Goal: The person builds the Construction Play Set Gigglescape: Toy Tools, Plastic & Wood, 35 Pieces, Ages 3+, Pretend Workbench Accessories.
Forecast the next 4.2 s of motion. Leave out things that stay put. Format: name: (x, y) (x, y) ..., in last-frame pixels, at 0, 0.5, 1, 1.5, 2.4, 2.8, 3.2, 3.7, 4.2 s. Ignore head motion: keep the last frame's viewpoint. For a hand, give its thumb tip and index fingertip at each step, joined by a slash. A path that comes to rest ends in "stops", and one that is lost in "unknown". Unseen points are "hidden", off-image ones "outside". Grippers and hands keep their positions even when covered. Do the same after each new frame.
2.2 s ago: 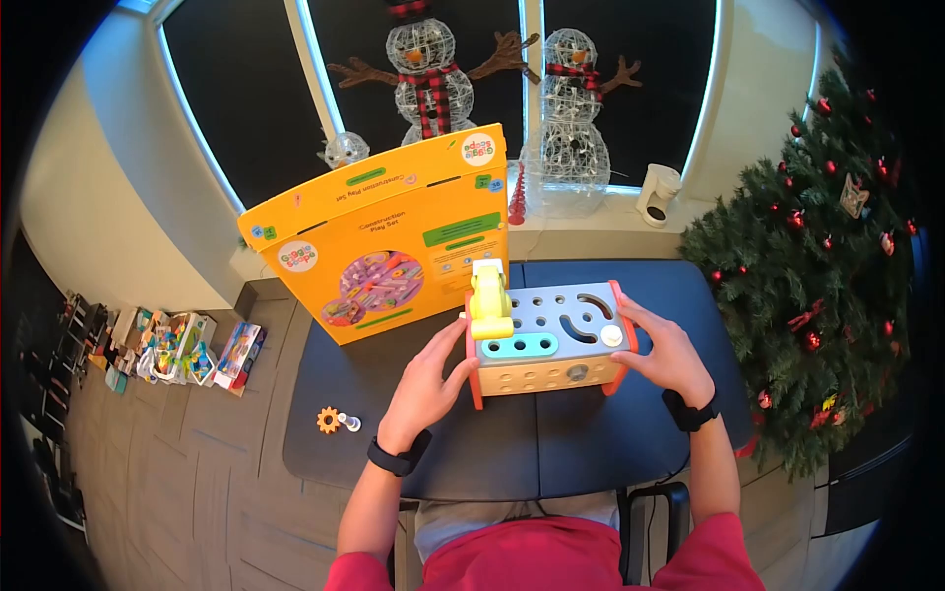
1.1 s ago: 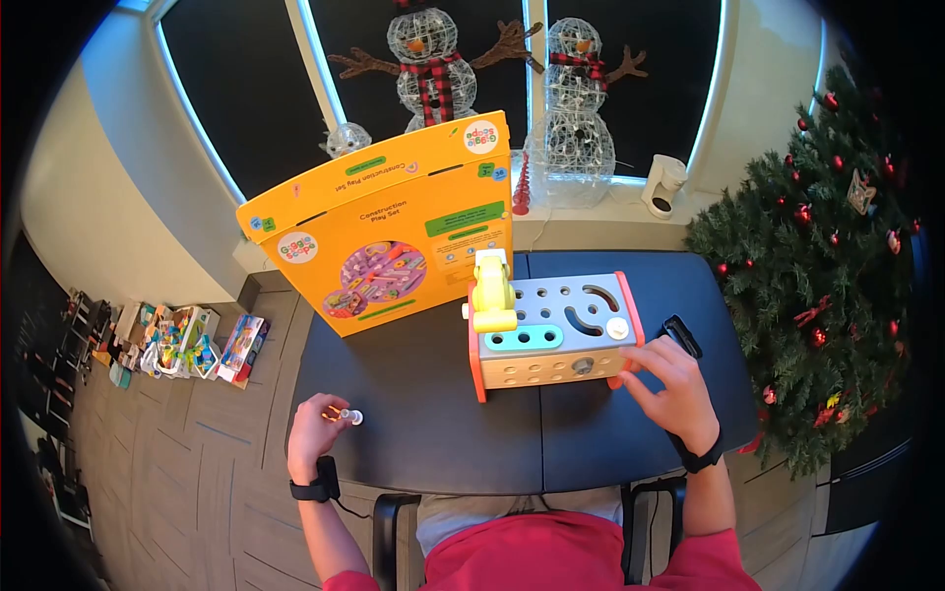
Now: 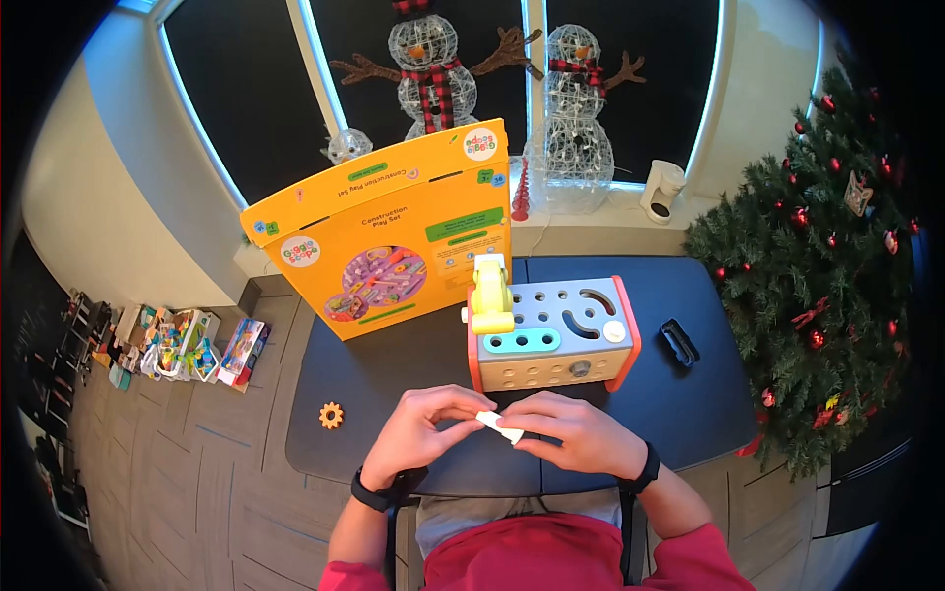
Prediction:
white toy bolt: (499, 426) (528, 418) (537, 416) (544, 414) (536, 408) (542, 401) (544, 388) stops
orange toy gear: (331, 415) (334, 414) (336, 413) (341, 415) (508, 382) (535, 385) stops
left hand: (478, 424)/(487, 404) (391, 396)/(383, 368) (344, 432)/(333, 404) (343, 418)/(332, 406) (489, 386)/(489, 374) (517, 394)/(517, 377) (525, 399)/(529, 383) (525, 397)/(528, 384) (508, 397)/(504, 371)
right hand: (520, 448)/(503, 422) (539, 444)/(529, 423) (550, 441)/(539, 422) (556, 437)/(545, 416) (543, 433)/(548, 410) (543, 421)/(555, 402) (544, 413)/(557, 398) (539, 407)/(551, 394) (536, 402)/(555, 384)

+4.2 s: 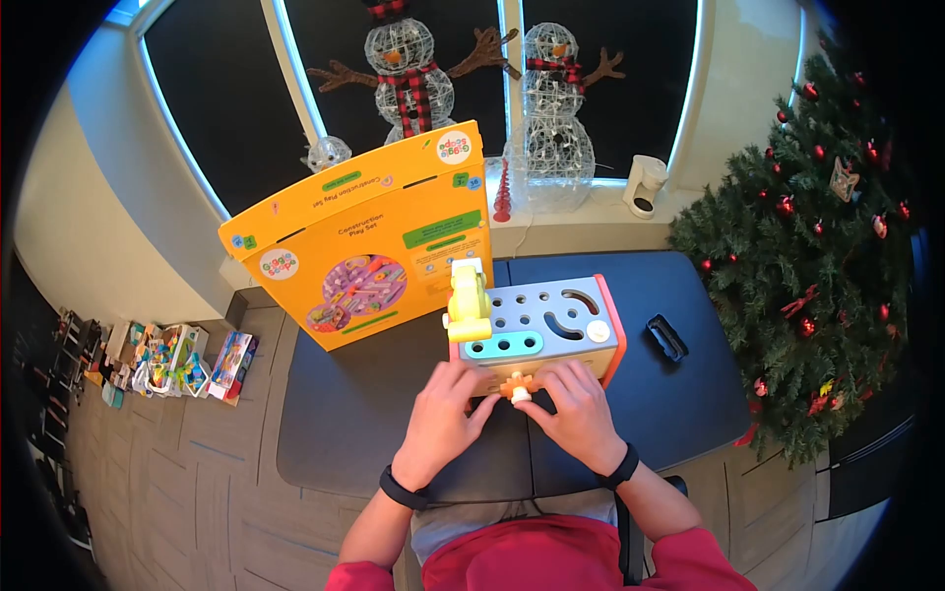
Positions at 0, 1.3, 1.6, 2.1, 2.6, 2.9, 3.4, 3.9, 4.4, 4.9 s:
wooden toy workbench with yellow saw: (533, 334) (532, 335) (534, 338) (536, 344) (537, 346) (539, 354) (534, 361) stops
white toy bolt: (520, 393) (520, 392) (534, 433) stops
orange toy gear: (517, 386) (527, 424) stops
left hand: (492, 402)/(487, 377) (473, 389)/(457, 345) (456, 391)/(458, 347) (460, 399)/(460, 354) (465, 411)/(463, 370) (481, 428)/(479, 387) (470, 363)/(452, 303) (466, 363)/(474, 304) stops
right hand: (522, 407)/(539, 387) (535, 391)/(561, 344) (588, 364)/(595, 338) (652, 283)/(654, 282) (634, 315)/(637, 309) (584, 353)/(586, 331) (548, 402)/(531, 383) (543, 414)/(526, 396) (545, 413)/(527, 397) (537, 404)/(524, 386)

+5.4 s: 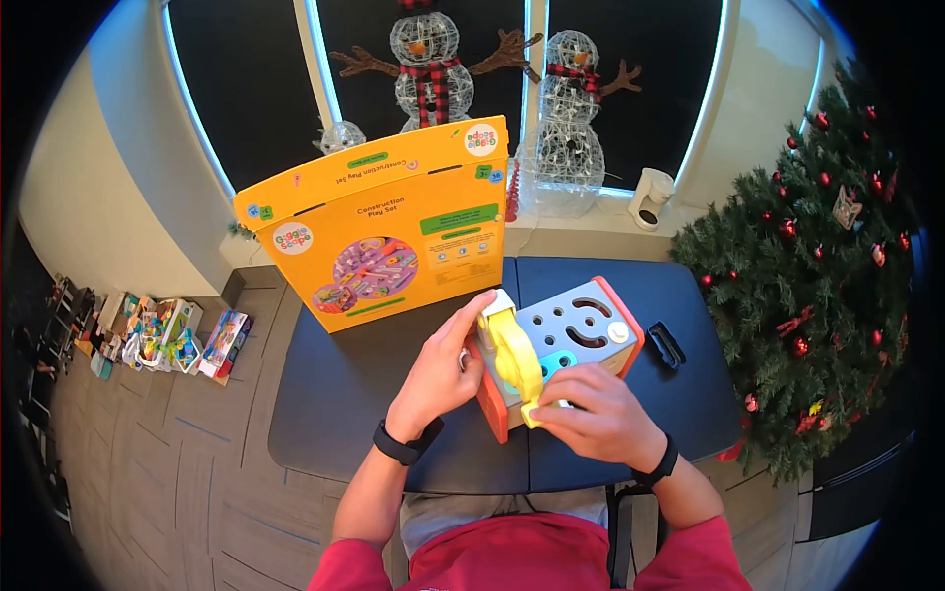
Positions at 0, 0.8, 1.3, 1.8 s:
left hand: (468, 359)/(490, 293) (502, 396)/(467, 296) (491, 386)/(470, 311) (480, 369)/(465, 304)
right hand: (549, 418)/(535, 409) (609, 357)/(615, 324) (678, 331)/(686, 319) (665, 374)/(677, 356)

